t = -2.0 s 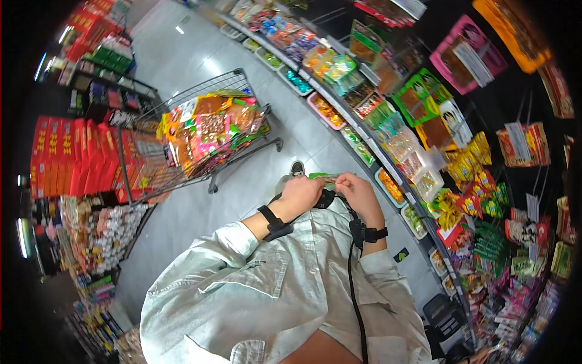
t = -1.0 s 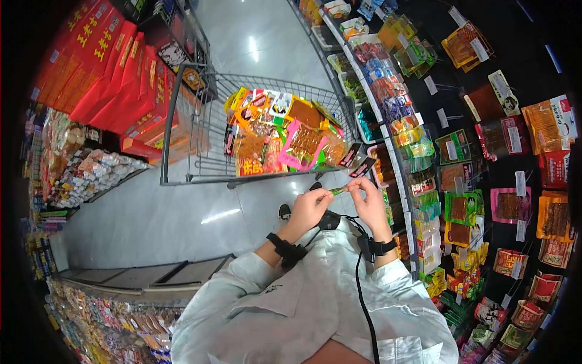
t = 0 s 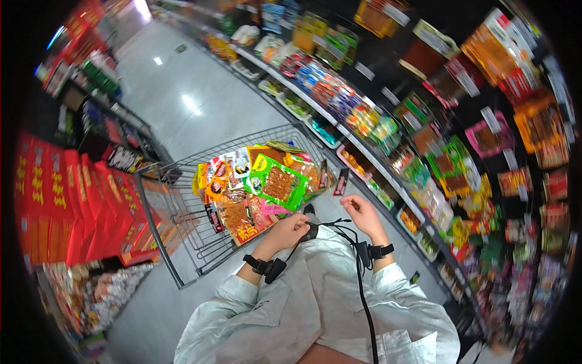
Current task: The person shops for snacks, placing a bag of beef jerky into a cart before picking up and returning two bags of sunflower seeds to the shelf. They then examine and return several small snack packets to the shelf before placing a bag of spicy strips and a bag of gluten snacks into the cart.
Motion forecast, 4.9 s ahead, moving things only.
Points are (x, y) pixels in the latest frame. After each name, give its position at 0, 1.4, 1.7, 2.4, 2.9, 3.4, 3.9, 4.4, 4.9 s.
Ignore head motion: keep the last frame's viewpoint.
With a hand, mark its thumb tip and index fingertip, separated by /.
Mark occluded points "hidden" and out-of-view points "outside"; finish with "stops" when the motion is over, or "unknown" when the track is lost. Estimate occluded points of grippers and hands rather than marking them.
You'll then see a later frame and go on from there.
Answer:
yellow and white snack packet: (457, 183) (457, 183) (457, 183) (457, 183) (459, 179) (459, 181) (453, 188) (456, 206) (452, 215)
left hand: (307, 227)/(307, 221) (414, 285)/(411, 280) (438, 253)/(437, 250) (478, 190)/(477, 184) (466, 175)/(466, 165) (468, 176)/(467, 170) (467, 187)/(463, 182) (473, 191)/(461, 194) (464, 198)/(458, 205)
right hand: (345, 204)/(343, 202) (425, 287)/(425, 284) (443, 268)/(443, 264) (500, 204)/(500, 200) (475, 189)/(477, 184) (474, 190)/(475, 186) (468, 196)/(469, 192) (474, 209)/(471, 207) (464, 223)/(463, 220)

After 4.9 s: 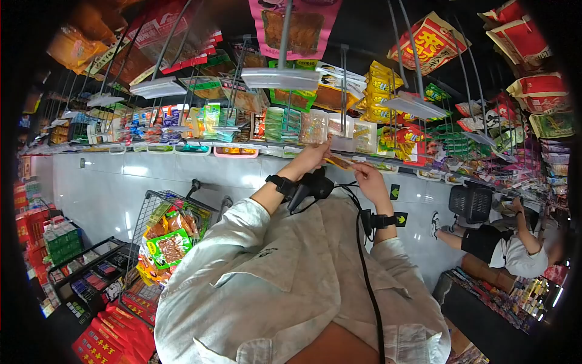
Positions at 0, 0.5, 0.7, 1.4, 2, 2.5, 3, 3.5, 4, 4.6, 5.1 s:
yellow and white snack packet: (338, 162) (342, 202) (342, 201) (308, 245) (239, 270) (189, 260) (174, 266) (175, 259) stops
left hand: (328, 143)/(331, 152) (336, 200)/(338, 188) (335, 207)/(337, 198) (301, 270)/(300, 266) (224, 304)/(222, 298) (177, 297)/(172, 291) (156, 294)/(153, 288) (179, 303)/(180, 296) (213, 308)/(214, 301) (280, 302)/(281, 295) (310, 257)/(313, 251)
right hand: (358, 172)/(354, 166) (351, 209)/(350, 207) (349, 216)/(350, 211) (311, 269)/(310, 265) (222, 312)/(221, 308) (167, 300)/(166, 297) (153, 290)/(151, 285) (190, 310)/(189, 304) (230, 319)/(230, 313) (302, 300)/(301, 293) (334, 263)/(335, 256)

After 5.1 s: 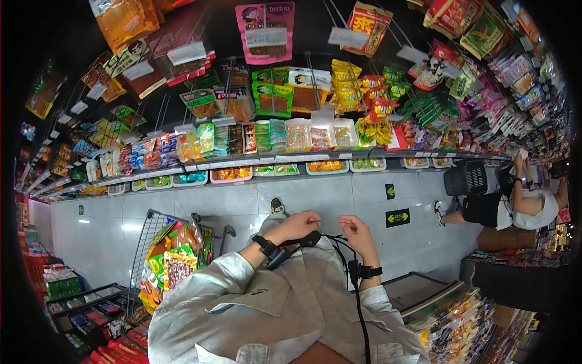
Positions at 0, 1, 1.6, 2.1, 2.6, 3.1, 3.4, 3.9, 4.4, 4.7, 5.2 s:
yellow and white snack packet: (307, 94) (307, 94) (312, 101) (319, 136) (321, 159) (318, 171) (313, 201) (281, 236) (192, 263) (155, 293) (155, 293)
left hand: (317, 225)/(319, 221) (298, 126)/(298, 124) (307, 129)/(306, 129) (305, 144)/(305, 142) (305, 154)/(298, 141) (312, 161)/(310, 158) (308, 193)/(306, 191) (264, 266)/(260, 259) (160, 313)/(159, 307) (166, 331)/(159, 326) (232, 363)/(231, 359)
right hand: (343, 225)/(342, 219) (327, 90)/(325, 85) (328, 101)/(326, 102) (338, 122)/(336, 124) (341, 146)/(341, 147) (354, 161)/(352, 159) (350, 196)/(352, 182) (296, 243)/(293, 238) (178, 293)/(170, 283) (192, 313)/(187, 308) (229, 343)/(224, 340)

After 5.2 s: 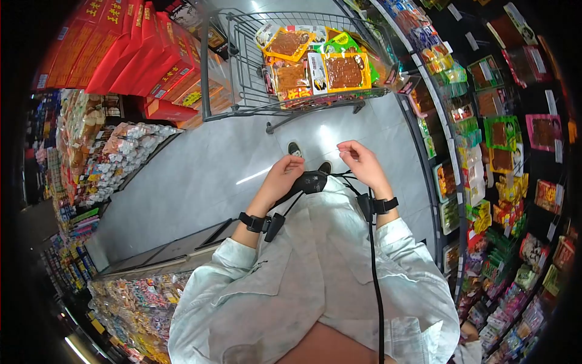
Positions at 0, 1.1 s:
left hand: (303, 168)/(304, 163) (219, 195)/(223, 189)
right hand: (343, 155)/(341, 147) (257, 174)/(256, 168)

